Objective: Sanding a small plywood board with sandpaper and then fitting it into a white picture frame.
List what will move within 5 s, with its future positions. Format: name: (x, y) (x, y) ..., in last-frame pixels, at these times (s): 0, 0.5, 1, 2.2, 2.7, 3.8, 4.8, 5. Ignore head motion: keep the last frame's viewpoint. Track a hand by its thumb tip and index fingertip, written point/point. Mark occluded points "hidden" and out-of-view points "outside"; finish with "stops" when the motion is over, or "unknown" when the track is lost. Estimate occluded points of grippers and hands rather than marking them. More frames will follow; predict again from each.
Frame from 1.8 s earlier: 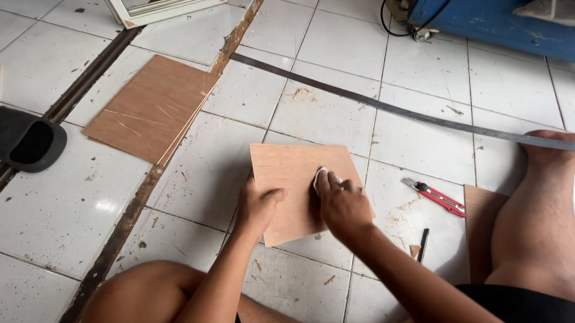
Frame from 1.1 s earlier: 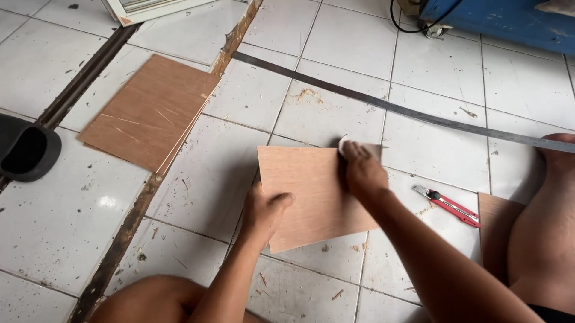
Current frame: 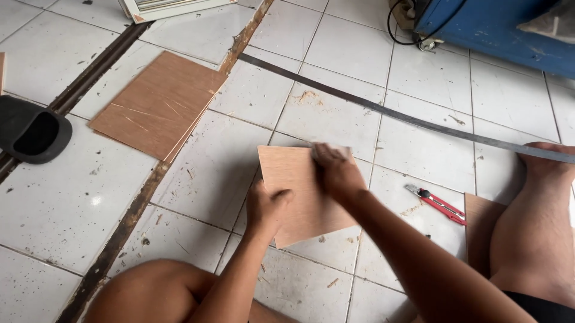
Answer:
small plywood board: (314, 192) (313, 190) (312, 190) (301, 185) (288, 178) (295, 181) (310, 189) (307, 187)
piece of sandpaper: (332, 154) (329, 156) (331, 184) (323, 177) (346, 195) (358, 197) (292, 202) (362, 181)
left hand: (289, 195)/(282, 194) (291, 195)/(283, 192) (289, 196)/(281, 186) (266, 163)/(255, 166) (247, 157)/(239, 161) (255, 160)/(249, 161) (265, 169)/(275, 168) (269, 167)/(263, 167)
right hand: (333, 166)/(315, 148) (324, 172)/(308, 153) (328, 205)/(320, 177) (321, 195)/(315, 177) (346, 221)/(330, 192) (352, 218)/(341, 189) (282, 223)/(272, 196) (355, 199)/(347, 173)

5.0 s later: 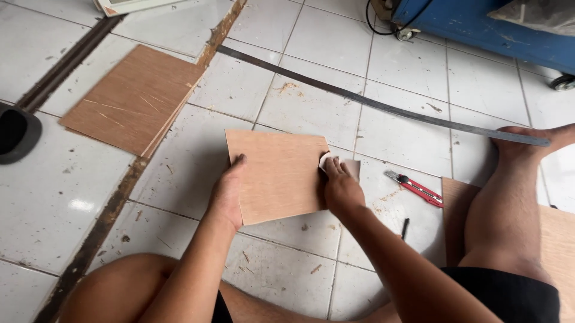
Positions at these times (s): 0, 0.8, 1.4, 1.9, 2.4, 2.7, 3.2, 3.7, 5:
small plywood board: (285, 175) (284, 179) (288, 176) (286, 179) (286, 182) (284, 181) (312, 176) (411, 129) (261, 155)
piece of sandpaper: (340, 168) (296, 160) (284, 146) (295, 140) (333, 146) (354, 192) (409, 185) (403, 231) (326, 173)
left hand: (246, 155)/(240, 157) (263, 168)/(249, 166) (265, 180)/(256, 172) (262, 179)/(254, 175) (260, 178)/(252, 177) (255, 178)/(248, 177) (285, 162)/(264, 157) (440, 102)/(476, 51) (227, 152)/(222, 151)
right hand: (334, 185)/(325, 161) (294, 183)/(281, 159) (285, 165)/(272, 140) (291, 157)/(278, 136) (327, 161)/(316, 140) (348, 205)/(337, 184) (424, 174)/(410, 163) (399, 191)/(388, 196) (327, 186)/(320, 161)

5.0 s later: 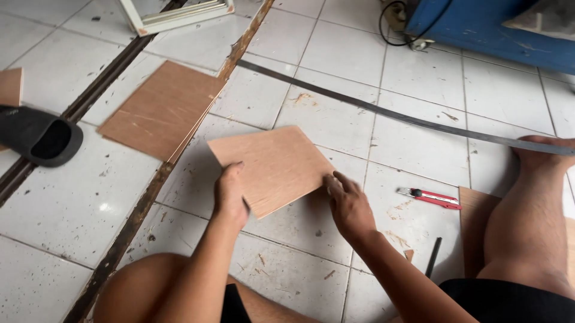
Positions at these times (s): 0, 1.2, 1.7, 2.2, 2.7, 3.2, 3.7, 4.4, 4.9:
piece of sandpaper: (334, 186) (263, 185) (337, 174) (273, 196) (318, 185) (341, 196) (355, 195) (294, 192) (324, 180)
left hand: (241, 165)/(237, 163) (236, 154)/(244, 153) (237, 158)/(236, 154) (234, 151)/(235, 150) (231, 145)/(232, 148) (231, 147)/(227, 151) (234, 152)/(230, 155) (244, 151)/(239, 155) (245, 153)/(242, 156)
right hand: (335, 198)/(329, 174) (254, 211)/(242, 182) (333, 193)/(326, 172) (274, 223)/(253, 188) (308, 199)/(297, 172) (322, 206)/(322, 179) (329, 204)/(335, 184) (296, 208)/(278, 184) (318, 196)/(312, 173)

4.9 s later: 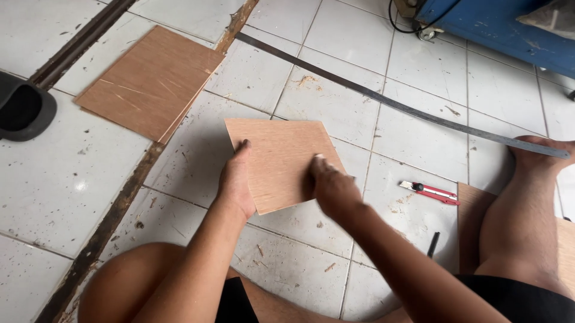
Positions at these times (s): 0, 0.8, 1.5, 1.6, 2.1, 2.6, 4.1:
small plywood board: (287, 162) (289, 163) (293, 166) (290, 165) (296, 169) (293, 173) (299, 177)
piece of sandpaper: (329, 170) (322, 165) (356, 169) (340, 166) (360, 163) (339, 146) (342, 144)
left hand: (247, 139)/(241, 141) (247, 140)/(239, 143) (252, 140)/(242, 146) (262, 144)/(252, 149) (280, 163)/(265, 165) (279, 170)/(262, 170) (285, 179)/(268, 177)
right hand: (322, 187)/(316, 162) (314, 183)/(298, 156) (339, 183)/(334, 157) (333, 184)/(329, 158) (346, 178)/(341, 152) (328, 158)/(321, 135) (326, 161)/(318, 134)

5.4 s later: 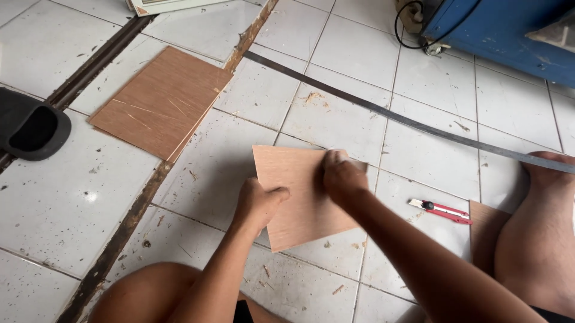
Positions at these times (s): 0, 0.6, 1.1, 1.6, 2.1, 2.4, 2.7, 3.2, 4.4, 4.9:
piece of sandpaper: (347, 162) (337, 166) (351, 159) (355, 159) (352, 157) (306, 154) (335, 158) (351, 154) (311, 154) (334, 155)
right hand: (333, 176)/(328, 154) (331, 180)/(324, 157) (340, 174)/(337, 151) (341, 174)/(339, 151) (339, 171)/(335, 150) (307, 174)/(296, 151) (327, 176)/(316, 153) (339, 170)/(334, 147) (316, 178)/(298, 154) (327, 172)/(316, 152)

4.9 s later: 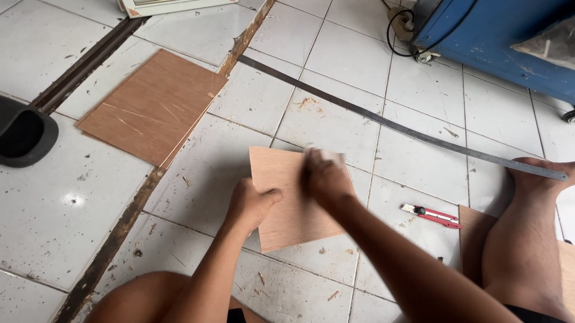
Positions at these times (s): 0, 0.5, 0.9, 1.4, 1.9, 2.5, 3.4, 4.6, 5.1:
small plywood board: (303, 197) (300, 194) (300, 192) (290, 185) (289, 184) (286, 184) (290, 187) stops
piece of sandpaper: (325, 159) (333, 159) (358, 171) (361, 194) (335, 207) (351, 204) (296, 214) (326, 205) (310, 211)
left hand: (282, 195)/(269, 196) (276, 184)/(270, 195) (272, 173)/(268, 190) (255, 169)/(260, 178) (253, 172)/(257, 179) (259, 169)/(251, 177) (255, 174)/(255, 181) (261, 170)/(252, 179) (256, 177)/(260, 184)
right hand: (319, 176)/(307, 156) (323, 179)/(317, 155) (344, 188)/(341, 165) (347, 207)/(343, 185) (328, 229)/(322, 205) (344, 224)/(335, 198) (303, 238)/(287, 210) (327, 213)/(326, 202) (308, 244)/(295, 215)

